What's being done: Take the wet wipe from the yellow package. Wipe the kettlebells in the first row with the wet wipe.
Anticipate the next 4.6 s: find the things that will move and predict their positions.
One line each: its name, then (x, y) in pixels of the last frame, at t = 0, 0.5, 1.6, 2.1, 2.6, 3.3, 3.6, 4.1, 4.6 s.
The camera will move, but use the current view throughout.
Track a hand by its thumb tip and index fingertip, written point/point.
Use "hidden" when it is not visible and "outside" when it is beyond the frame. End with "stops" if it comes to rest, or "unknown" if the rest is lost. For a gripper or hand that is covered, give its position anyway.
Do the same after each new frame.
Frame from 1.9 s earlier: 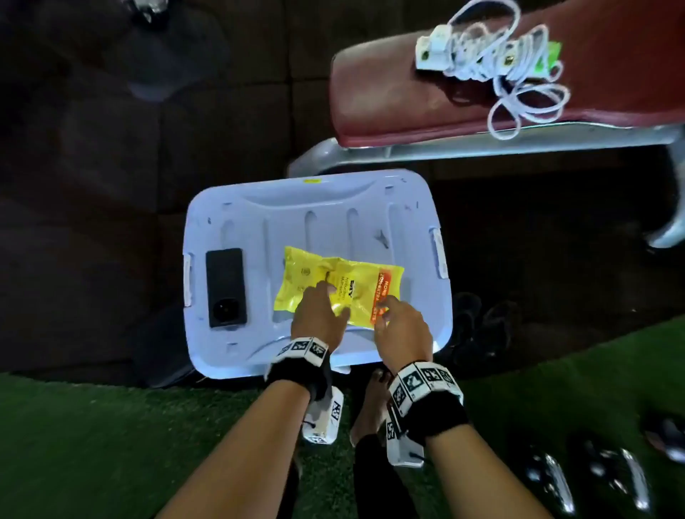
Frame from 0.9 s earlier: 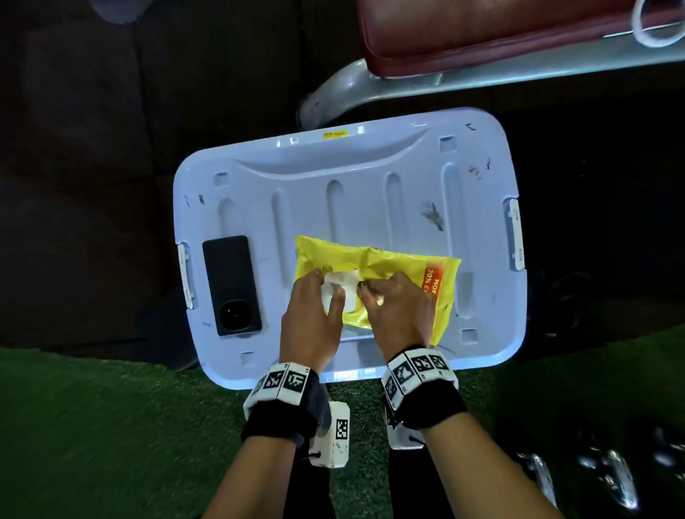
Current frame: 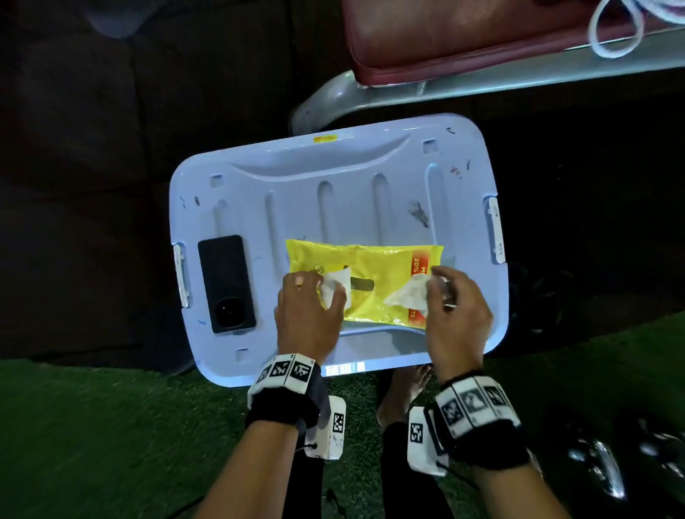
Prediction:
white wet wipe: (410, 293) (428, 295) outside (547, 500) (536, 495) (537, 512) (531, 504) (505, 502) (507, 500)
small black kettlebell with chrome handle: (525, 469) (525, 469) (525, 469) (521, 465) (520, 466) (519, 469) (520, 472) (525, 499) (525, 499)
left hand: (341, 285)/(328, 280) (389, 317)/(376, 276) (489, 459)/(500, 435) (509, 470)/(520, 453) (509, 471)/(517, 448) (507, 468)/(517, 447) (508, 470)/(517, 445) (515, 484)/(510, 477) (514, 500)/(524, 497)
right hand: (430, 285)/(430, 271) (430, 292)/(428, 286) outside (548, 501)/(557, 499) (541, 499)/(544, 493) (540, 514)/(548, 515) (529, 499)/(538, 502) (504, 506)/(509, 501) (507, 509)/(542, 518)

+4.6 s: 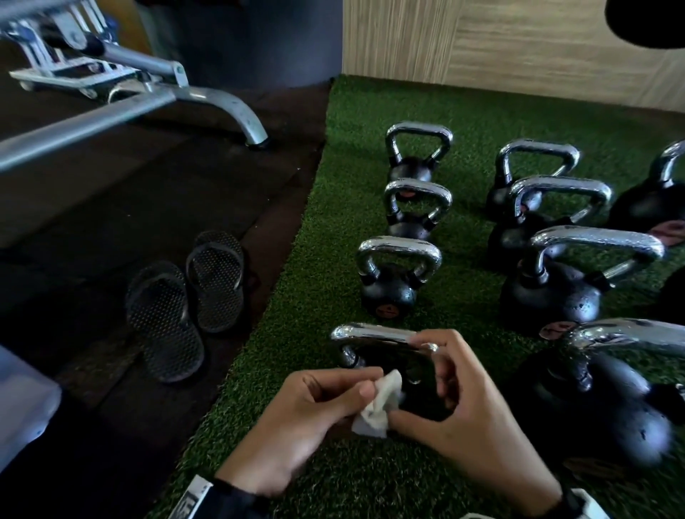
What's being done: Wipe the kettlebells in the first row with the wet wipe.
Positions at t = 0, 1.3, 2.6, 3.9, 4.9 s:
white wet wipe: (378, 403) (339, 363) (399, 302) (368, 382) (419, 334)
small black kettlebell with chrome handle: (383, 361) (384, 367) (390, 359) (389, 363) (398, 361)
left hand: (367, 383)/(378, 364) (330, 359)/(337, 344) (390, 310)/(398, 296) (362, 400)/(371, 390) (366, 325)/(379, 330)
right hand: (398, 412)/(421, 346) (387, 381)/(399, 362) (390, 371)/(396, 348) (391, 378)/(406, 351) (430, 338)/(434, 334)

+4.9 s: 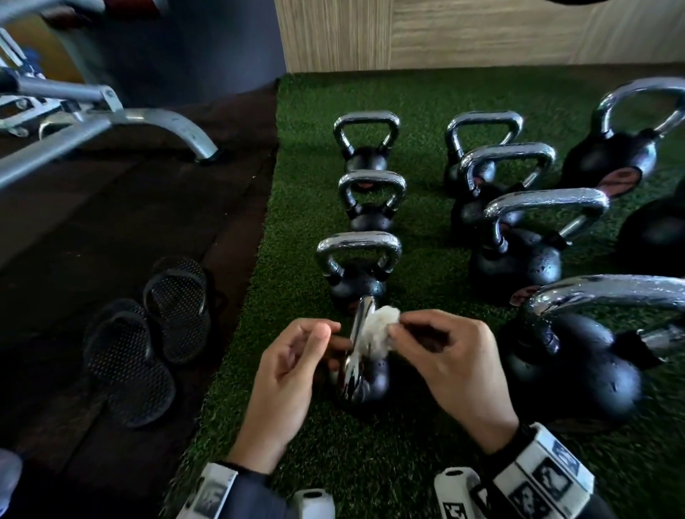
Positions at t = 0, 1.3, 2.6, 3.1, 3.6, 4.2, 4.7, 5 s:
white wet wipe: (379, 330) (380, 292) (358, 389) (357, 390) (364, 346) (375, 326) (382, 322) (355, 327)
left hand: (323, 331)/(339, 334) (377, 416)/(364, 336) (366, 416)/(369, 372) (371, 419)/(365, 339) (369, 420)/(372, 338) (366, 419)/(361, 342) (367, 420)/(357, 338) (370, 423)/(355, 340)
right hand: (391, 332)/(394, 328) (380, 306)/(387, 286) (353, 371)/(346, 362) (349, 378)/(337, 381) (358, 361)/(346, 354) (366, 333)/(373, 328) (371, 323)/(380, 335) (369, 326)/(378, 339)

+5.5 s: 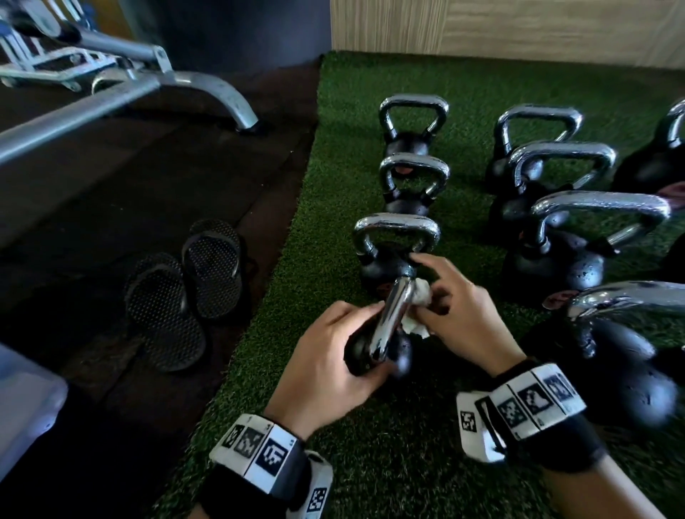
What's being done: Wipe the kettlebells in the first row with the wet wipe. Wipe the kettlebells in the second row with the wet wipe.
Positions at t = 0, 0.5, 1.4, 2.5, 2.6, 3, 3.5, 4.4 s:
white wet wipe: (418, 306) (424, 337) (446, 207) (406, 211) (404, 213) (423, 220) (433, 260) (403, 169)
small black kettlebell with chrome handle: (393, 250) (393, 250) (393, 250) (386, 249) (385, 248) (387, 246) (391, 250) (385, 203)
left hand: (398, 367)/(387, 300) (339, 309)/(383, 287) (318, 258)/(325, 236) (380, 270)/(392, 242) (381, 267)/(394, 241) (383, 263)/(391, 242) (381, 263)/(389, 252) (386, 151)/(401, 160)
right hand: (413, 312)/(405, 269) (419, 335)/(413, 320) (442, 209)/(435, 185) (397, 208)/(396, 197) (396, 210)/(395, 200) (426, 221)/(419, 211) (439, 250)/(427, 239) (407, 178)/(411, 160)

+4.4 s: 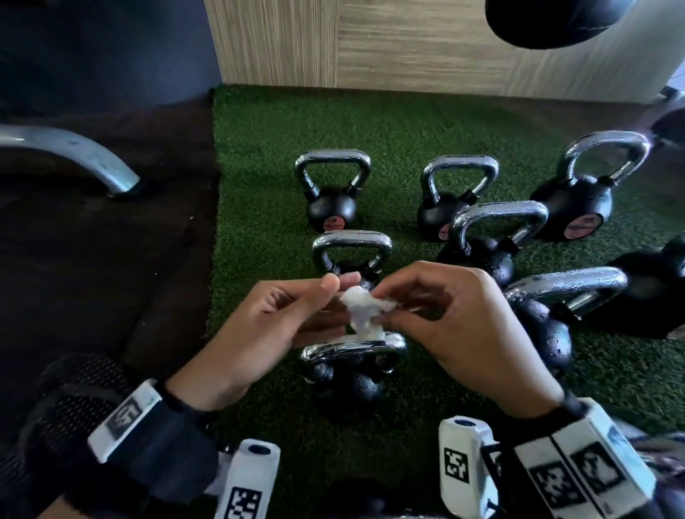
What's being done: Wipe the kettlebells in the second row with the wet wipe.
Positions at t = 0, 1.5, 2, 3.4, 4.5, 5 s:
white wet wipe: (365, 309) (297, 361) (304, 366) (347, 317) (346, 383) (336, 315)
small black kettlebell with chrome handle: (351, 371) (353, 371) (358, 368) (352, 353) (350, 350) (350, 357)
left hand: (336, 290)/(355, 286) (296, 378)/(299, 354) (314, 372)/(311, 356) (342, 314)/(346, 301) (341, 397)/(350, 375) (327, 327)/(328, 307)
right hand: (373, 322)/(375, 301) (370, 385)/(374, 358) (374, 388)/(382, 368) (348, 364)/(350, 343) (350, 363)/(358, 335) (363, 311)/(356, 292)

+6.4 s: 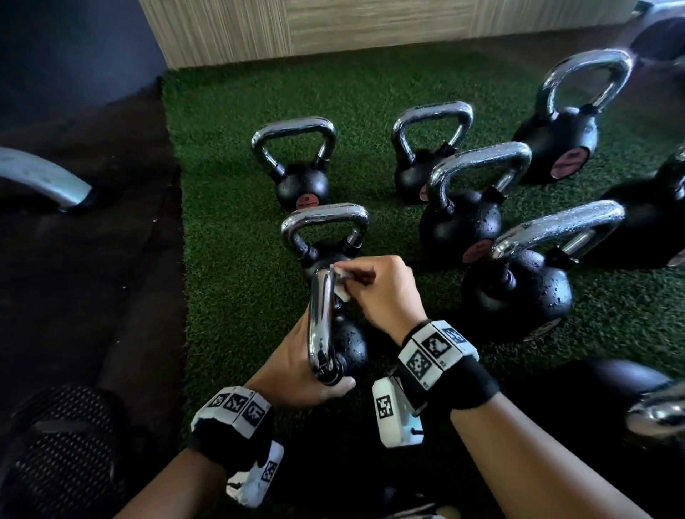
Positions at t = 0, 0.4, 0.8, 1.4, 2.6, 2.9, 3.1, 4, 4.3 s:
white wet wipe: (341, 284) (338, 287) (330, 327) (334, 358) (309, 332) (312, 310) (340, 315) (346, 304) (348, 301)
small black kettlebell with chrome handle: (334, 334) (334, 335) (332, 333) (322, 322) (331, 333) stops
left hand: (356, 383)/(335, 311) (357, 382)/(336, 308) (354, 380)/(347, 314) (351, 382)/(335, 350) (352, 391)/(356, 327) (351, 392)/(358, 320) (351, 390)/(341, 301) (353, 385)/(331, 297) (352, 411)/(312, 298)
right hand: (341, 281)/(337, 269) (338, 292)/(331, 271) (327, 334)/(330, 314) (333, 366)/(337, 353) (326, 346)/(316, 337) (321, 332)/(321, 318) (330, 325)/(331, 309) (338, 300)/(348, 305) (347, 294)/(341, 269)

